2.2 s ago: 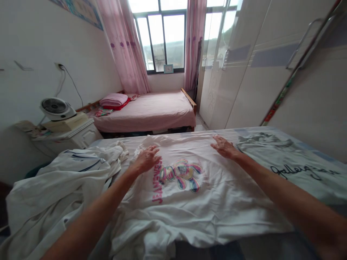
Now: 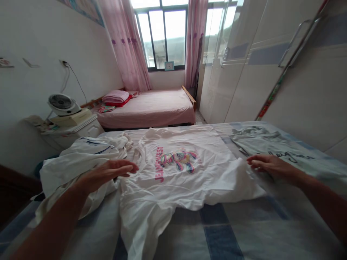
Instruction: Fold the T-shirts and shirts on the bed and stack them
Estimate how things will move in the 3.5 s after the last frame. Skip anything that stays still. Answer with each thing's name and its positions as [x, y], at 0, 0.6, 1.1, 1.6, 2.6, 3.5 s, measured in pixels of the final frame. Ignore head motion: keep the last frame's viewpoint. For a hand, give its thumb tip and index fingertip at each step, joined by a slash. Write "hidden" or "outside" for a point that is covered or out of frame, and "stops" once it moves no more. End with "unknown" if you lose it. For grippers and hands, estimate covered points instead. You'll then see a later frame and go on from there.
left hand: [131, 169]/[138, 171] [161, 162]/[161, 154] [160, 163]/[161, 155] [161, 162]/[162, 154] stops
right hand: [251, 162]/[248, 162] [230, 159]/[231, 162] [226, 156]/[220, 157] [225, 152]/[227, 154] [234, 154]/[229, 149] unknown

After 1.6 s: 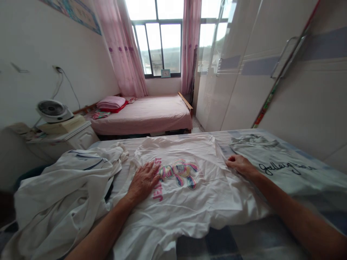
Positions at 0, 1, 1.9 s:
right hand: [227, 162]/[229, 165] [236, 164]/[230, 159] unknown

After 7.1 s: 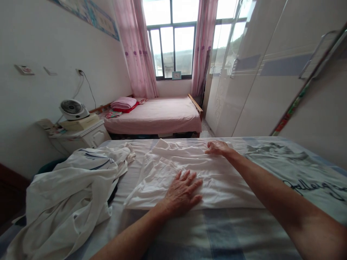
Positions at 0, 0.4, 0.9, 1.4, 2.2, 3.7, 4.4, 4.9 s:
white T-shirt with colorful bear print: [195, 168] [192, 166] [199, 175] [199, 175] [194, 170] [202, 173] [195, 172] [194, 162]
left hand: [201, 198]/[202, 182] [202, 198]/[203, 181] [202, 198]/[203, 181] [197, 187]/[198, 178] [170, 138]/[170, 137] [155, 189]/[156, 178] [149, 176]/[151, 172] [162, 163]/[163, 157]
right hand: [206, 149]/[209, 148] [197, 144]/[198, 142] [193, 163]/[190, 154] [208, 161]/[206, 153] unknown

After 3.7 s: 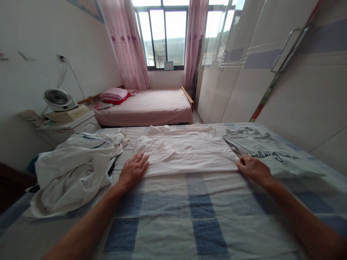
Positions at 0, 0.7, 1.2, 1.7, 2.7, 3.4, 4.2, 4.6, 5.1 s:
white T-shirt with colorful bear print: [187, 150] [181, 150] [181, 142] [187, 144] [188, 148] stops
left hand: [148, 163]/[149, 156] [142, 153]/[145, 152] [154, 145]/[155, 140] [151, 144]/[151, 143] [138, 159]/[143, 160] [164, 163]/[167, 153] [170, 160]/[170, 159] [164, 155]/[168, 154] [166, 159]/[170, 154]
right hand: [237, 161]/[240, 165] [219, 155]/[217, 152] [171, 150]/[175, 151] [170, 153]/[171, 147] [176, 157]/[171, 158] [176, 156]/[173, 157] [172, 152]/[171, 154] [176, 149]/[173, 150] [173, 154]/[175, 160]

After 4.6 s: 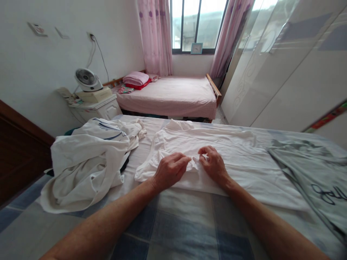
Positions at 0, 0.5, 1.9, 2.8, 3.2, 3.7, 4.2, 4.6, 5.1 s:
white T-shirt with colorful bear print: [221, 155] [216, 154] [218, 151] [207, 158] [205, 158] [210, 166] [209, 166] [207, 166] [205, 167]
left hand: [187, 164]/[192, 162] [188, 167]/[192, 161] [189, 169]/[193, 159] [166, 126]/[164, 125] [174, 124]/[170, 125] [164, 142]/[164, 141] [172, 142]/[170, 133] [173, 149]/[174, 135] [173, 149]/[174, 134]
right hand: [201, 156]/[197, 157] [198, 162]/[199, 171] [201, 169]/[197, 167] [253, 133]/[255, 128] [248, 132]/[244, 130] [271, 159]/[268, 158] [252, 154]/[244, 151] [215, 152]/[211, 148] [193, 145]/[192, 136]

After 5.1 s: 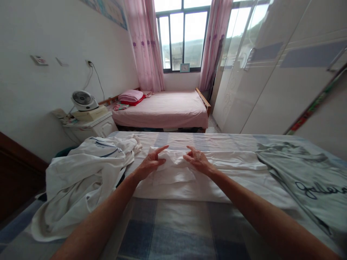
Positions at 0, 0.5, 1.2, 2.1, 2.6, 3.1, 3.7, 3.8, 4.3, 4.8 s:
white T-shirt with colorful bear print: [200, 176] [202, 175] [202, 175] [202, 175] [202, 175] [202, 175] [202, 175] [202, 175] [203, 174] [218, 172]
left hand: [167, 160]/[168, 147] [161, 150]/[164, 147] [158, 147]/[157, 145] [179, 167]/[179, 155] [170, 168]/[166, 158] [152, 160]/[147, 168] [160, 164]/[154, 168] [162, 164]/[157, 169] [165, 164]/[162, 160] [186, 150]/[180, 141]
right hand: [186, 155]/[185, 147] [233, 153]/[229, 149] [233, 158]/[234, 150] [199, 166]/[198, 153] [186, 175]/[185, 162] [227, 169]/[225, 159] [226, 171]/[224, 161] [226, 171]/[224, 161] [226, 171]/[224, 162] [256, 155]/[246, 152]

